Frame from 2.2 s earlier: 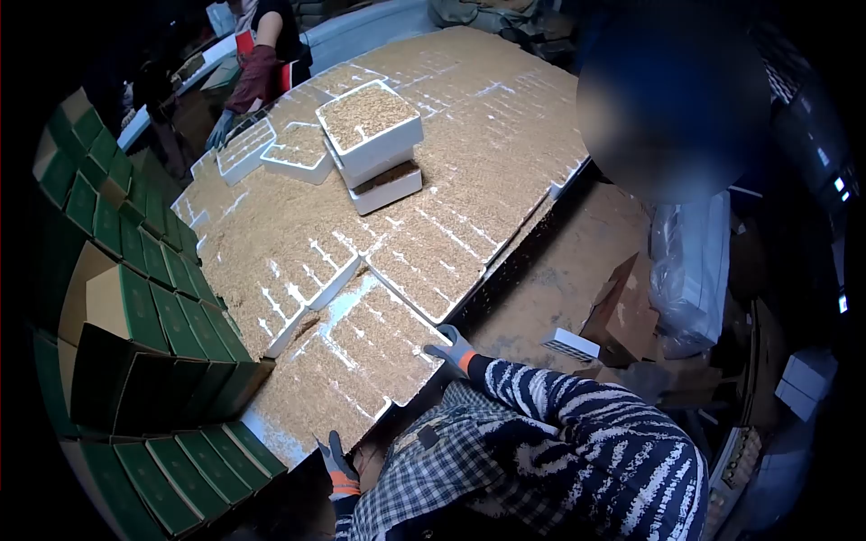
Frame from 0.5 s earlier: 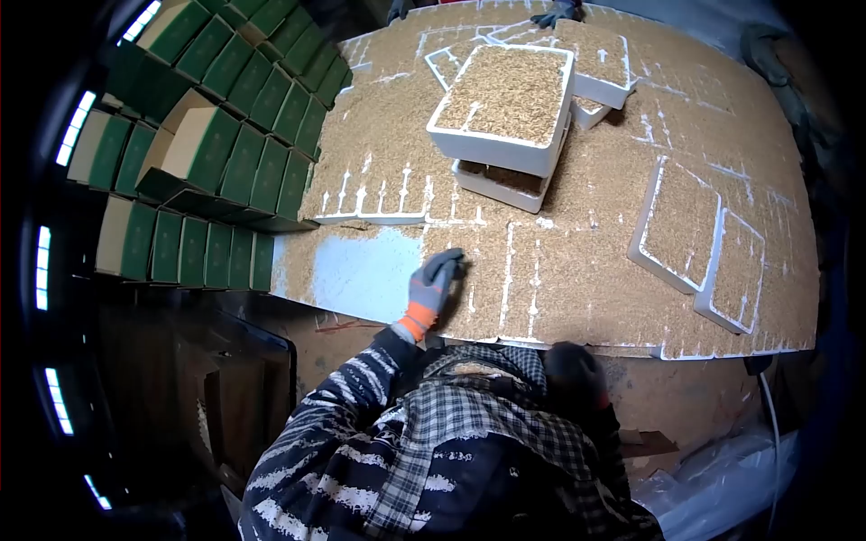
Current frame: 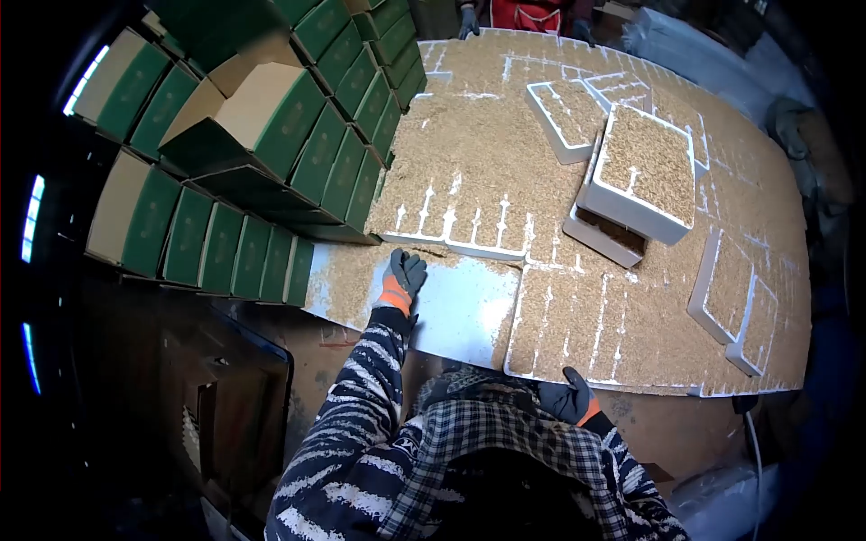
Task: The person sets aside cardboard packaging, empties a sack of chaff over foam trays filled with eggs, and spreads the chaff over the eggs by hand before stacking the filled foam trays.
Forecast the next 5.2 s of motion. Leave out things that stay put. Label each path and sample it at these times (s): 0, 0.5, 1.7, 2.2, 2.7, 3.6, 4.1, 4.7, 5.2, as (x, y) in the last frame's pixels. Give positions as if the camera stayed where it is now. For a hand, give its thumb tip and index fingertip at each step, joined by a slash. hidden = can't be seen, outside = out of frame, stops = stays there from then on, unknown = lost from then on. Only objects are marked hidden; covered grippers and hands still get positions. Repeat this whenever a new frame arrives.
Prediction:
chaff-filled white foam tray: (555, 322) (552, 323) (769, 338) (758, 344) stops
chaff-filled white foam tray: (413, 203) (418, 203) (632, 340) (731, 288) (740, 272) stops
chaff-filled white foam tray: (489, 214) (489, 214) (489, 214) (489, 214) (487, 215) (484, 273) (729, 341) (773, 311) (774, 313)
left hand: (399, 254)/(405, 252) (424, 245)/(413, 228) (575, 376)/(581, 360) (731, 302)/(722, 306) (520, 246)/(519, 239) (436, 330)/(434, 296) (475, 317)/(457, 295) (543, 331)/(538, 296) (436, 193)/(428, 168)
right hand: (566, 369)/(541, 382) (526, 391)/(552, 359) (743, 364)/(760, 358) (692, 406)/(691, 395) (582, 338)/(576, 327) (502, 330)/(530, 301) (736, 405)/(739, 391) (762, 351)/(778, 347) (501, 276)/(504, 241)

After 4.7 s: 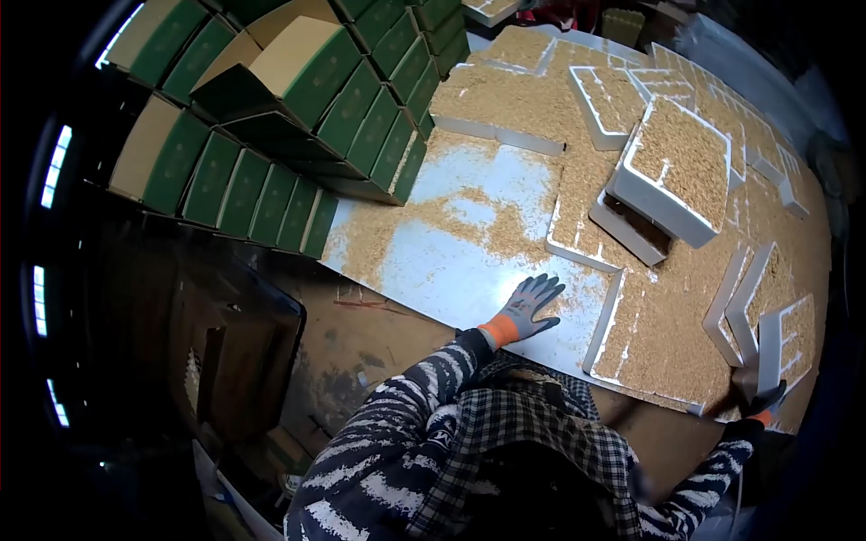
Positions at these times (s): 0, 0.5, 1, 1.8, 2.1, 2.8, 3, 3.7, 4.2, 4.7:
chaff-filled white foam tray: (467, 100) (467, 100) (470, 105) (472, 124) (478, 110) (488, 107) (483, 97) (482, 124) (477, 255) (654, 339)
chaff-filled white foam tray: (530, 114) (530, 114) (538, 116) (532, 133) (532, 134) (529, 109) (534, 107) (539, 169) (632, 366) (810, 386)
left hand: (554, 315)/(554, 279) (466, 161)/(460, 135) (470, 146)/(473, 125) (438, 152)/(445, 150) (447, 136)/(452, 136) (460, 117)/(469, 124) (453, 100)/(456, 111) (459, 150)/(457, 137) (414, 270)/(439, 258) (605, 351)/(617, 334)
right hand: (768, 384)/(784, 384) (519, 251)/(526, 215) (520, 157)/(529, 139) (544, 174)/(573, 162) (527, 174)/(533, 183) (529, 127)/(532, 136) (538, 118)/(538, 126) (555, 212)/(559, 211) (632, 439)/(636, 416) (799, 411)/(797, 398)

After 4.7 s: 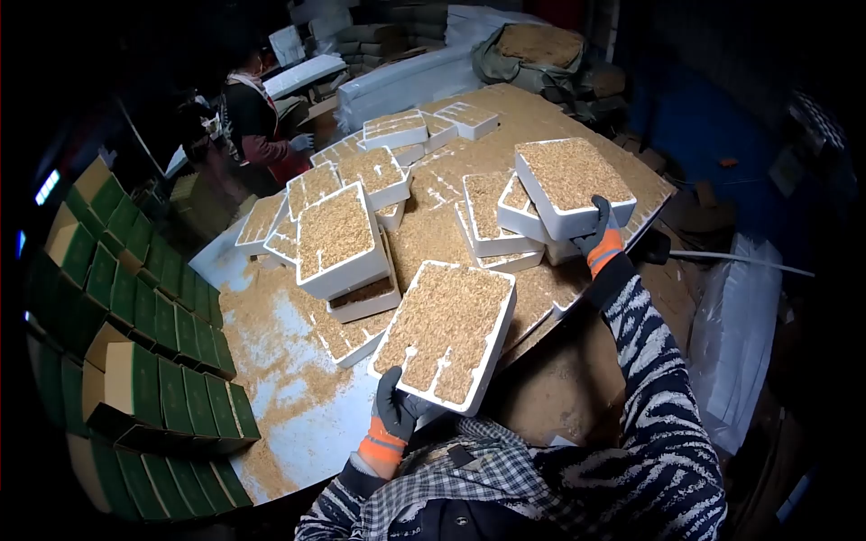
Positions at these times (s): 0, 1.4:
chaff-filled white foam tray: (444, 334) (485, 184)
chaff-filled white foam tray: (574, 184) (568, 164)
left hand: (397, 381)/(403, 363) (482, 201)/(485, 219)
right hand: (595, 200)/(587, 200) (613, 224)/(606, 211)

